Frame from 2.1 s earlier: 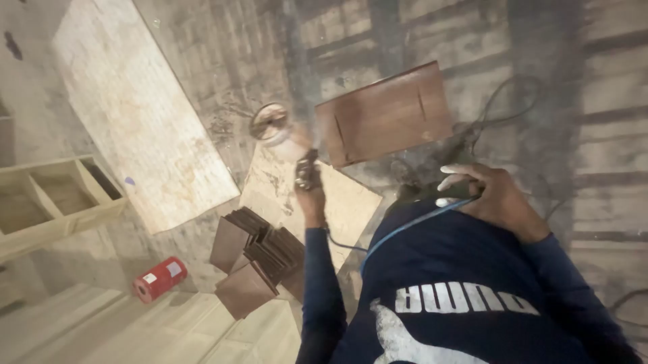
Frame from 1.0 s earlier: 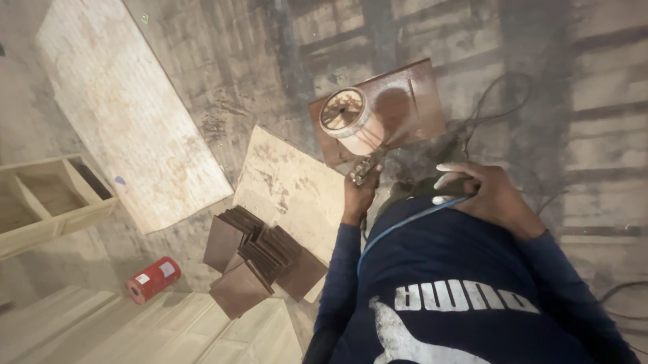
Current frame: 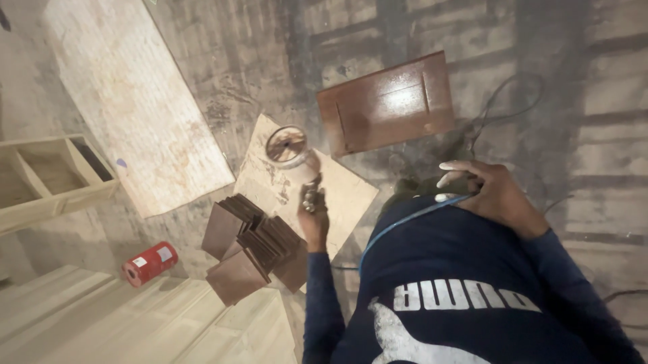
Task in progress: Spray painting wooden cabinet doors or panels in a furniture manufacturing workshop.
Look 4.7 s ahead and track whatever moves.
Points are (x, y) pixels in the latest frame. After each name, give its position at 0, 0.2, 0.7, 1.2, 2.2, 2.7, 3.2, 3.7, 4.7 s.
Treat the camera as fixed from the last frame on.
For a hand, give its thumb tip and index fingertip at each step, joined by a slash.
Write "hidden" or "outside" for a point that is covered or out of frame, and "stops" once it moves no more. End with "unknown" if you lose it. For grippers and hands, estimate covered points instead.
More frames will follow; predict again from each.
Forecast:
spray gun with paint cup: (298, 165) (315, 161) (306, 168) (367, 155) (443, 139) (452, 140) (470, 146) (466, 146) (450, 141)
blue air hose: (400, 221) (396, 223) (398, 225) (396, 228) (405, 215) (426, 186) (429, 189) (421, 189) (455, 193)
left hand: (322, 190)/(318, 182) (339, 190)/(333, 184) (330, 192)/(323, 182) (384, 193)/(380, 187) (423, 172)/(420, 158) (434, 165)/(436, 153) (437, 170)/(450, 148) (434, 170)/(444, 150) (428, 163)/(435, 144)
right hand: (444, 201)/(442, 163) (440, 202)/(438, 165) (444, 204)/(440, 167) (436, 204)/(431, 170) (456, 199)/(455, 166) (467, 178)/(490, 128) (460, 176)/(483, 133) (462, 179)/(484, 135) (562, 189)/(599, 145)

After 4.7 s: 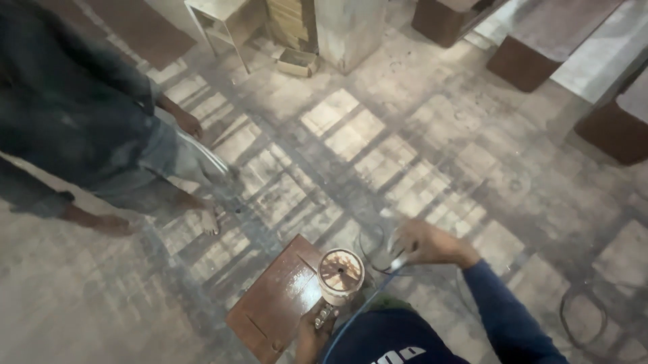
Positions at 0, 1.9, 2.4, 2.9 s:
blue air hose: (354, 316) hidden hidden (329, 325)
right hand: (397, 268)/(389, 235) (377, 293)/(366, 278) (411, 244)/(405, 224) (633, 69)/(617, 59)

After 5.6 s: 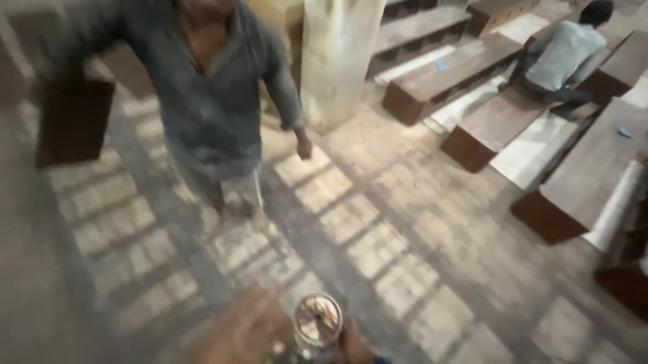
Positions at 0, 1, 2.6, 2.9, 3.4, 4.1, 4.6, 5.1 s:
spray gun with paint cup: (317, 330) (326, 318) (303, 326) (287, 342) (295, 311) outside (222, 330) outside
left hand: (277, 347)/(278, 297) (312, 360)/(304, 330) (309, 353)/(299, 324) (307, 324)/(301, 307) (300, 338)/(291, 327) outside (248, 362)/(238, 357) outside
right hand: (331, 325)/(313, 318) (326, 341)/(328, 299) (306, 302)/(264, 263) (410, 205)/(421, 187) (352, 260)/(336, 234) outside/(306, 359) outside outside

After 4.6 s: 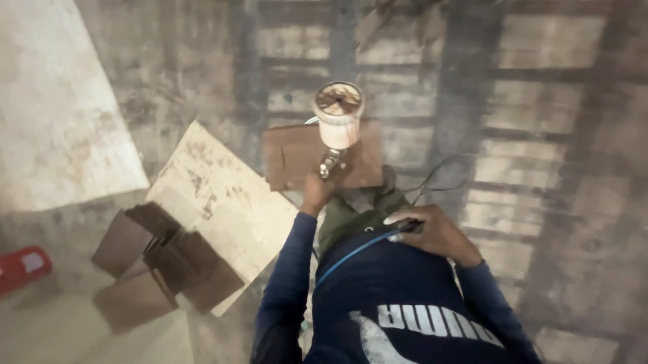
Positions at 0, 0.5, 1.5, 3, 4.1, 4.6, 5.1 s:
spray gun with paint cup: (338, 127) (236, 152) (270, 165) (258, 178) (301, 187) (262, 195) (360, 188)
blue air hose: (352, 253) (348, 255) (350, 254) (342, 259) (347, 264) stops
left hand: (341, 171)/(335, 160) (260, 183)/(246, 170) (282, 195)/(270, 184) (278, 209)/(274, 199) (306, 220)/(299, 210) (279, 223)/(270, 216) (352, 222)/(349, 209)

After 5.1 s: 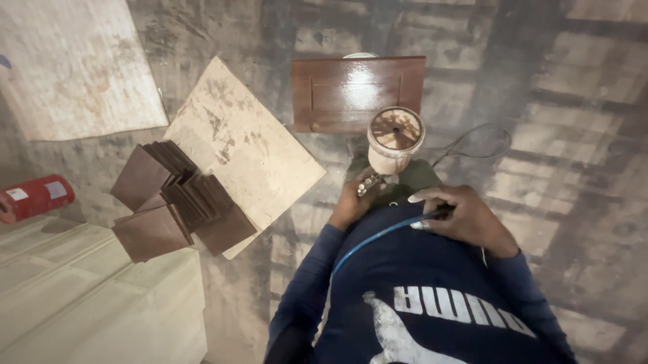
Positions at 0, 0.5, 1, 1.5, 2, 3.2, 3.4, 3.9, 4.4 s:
spray gun with paint cup: (390, 152) (250, 163) (434, 124) (466, 163) (432, 154) (459, 190) (449, 190) (341, 133) (367, 94)
blue air hose: (374, 237) (363, 237) (428, 207) (423, 204) (422, 203) (383, 230) (383, 234) (382, 238) (394, 248)
left hand: (378, 187)/(376, 173) (271, 191)/(257, 181) (406, 151)/(407, 142) (431, 171)/(443, 156) (407, 170)/(408, 164) (408, 201)/(427, 173) (396, 203)/(416, 180) (343, 168)/(339, 157) (373, 141)/(366, 127)
right hand: (421, 229)/(412, 198) (409, 224)/(403, 196) (485, 211)/(490, 170) (552, 199)/(504, 180) (508, 186)/(497, 162) (434, 218)/(443, 197) (432, 216)/(442, 193) (430, 234)/(429, 191) (435, 246)/(430, 201)

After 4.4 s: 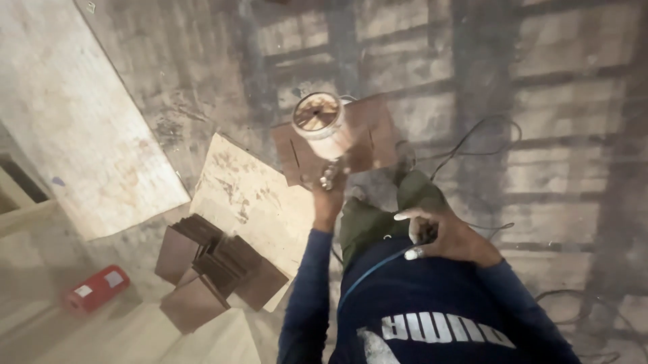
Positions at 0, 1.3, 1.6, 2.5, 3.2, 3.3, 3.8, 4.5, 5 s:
spray gun with paint cup: (326, 136) (298, 161) (251, 192) (285, 193) (295, 196) (313, 191) (284, 196) (267, 206) (336, 194)
left hand: (343, 174)/(334, 163) (322, 196)/(319, 187) (285, 210)/(276, 205) (311, 216)/(306, 214) (313, 222)/(307, 217) (333, 220)/(330, 215) (304, 215)/(297, 210) (297, 224)/(290, 221) (351, 228)/(348, 221)
right hand: (409, 258)/(396, 218) (413, 251)/(394, 213) (414, 249)/(396, 212) (414, 249)/(396, 211) (414, 249)/(397, 212) (413, 249)/(396, 212) (415, 249)/(398, 212) (416, 246)/(398, 210) (412, 250)/(392, 214)

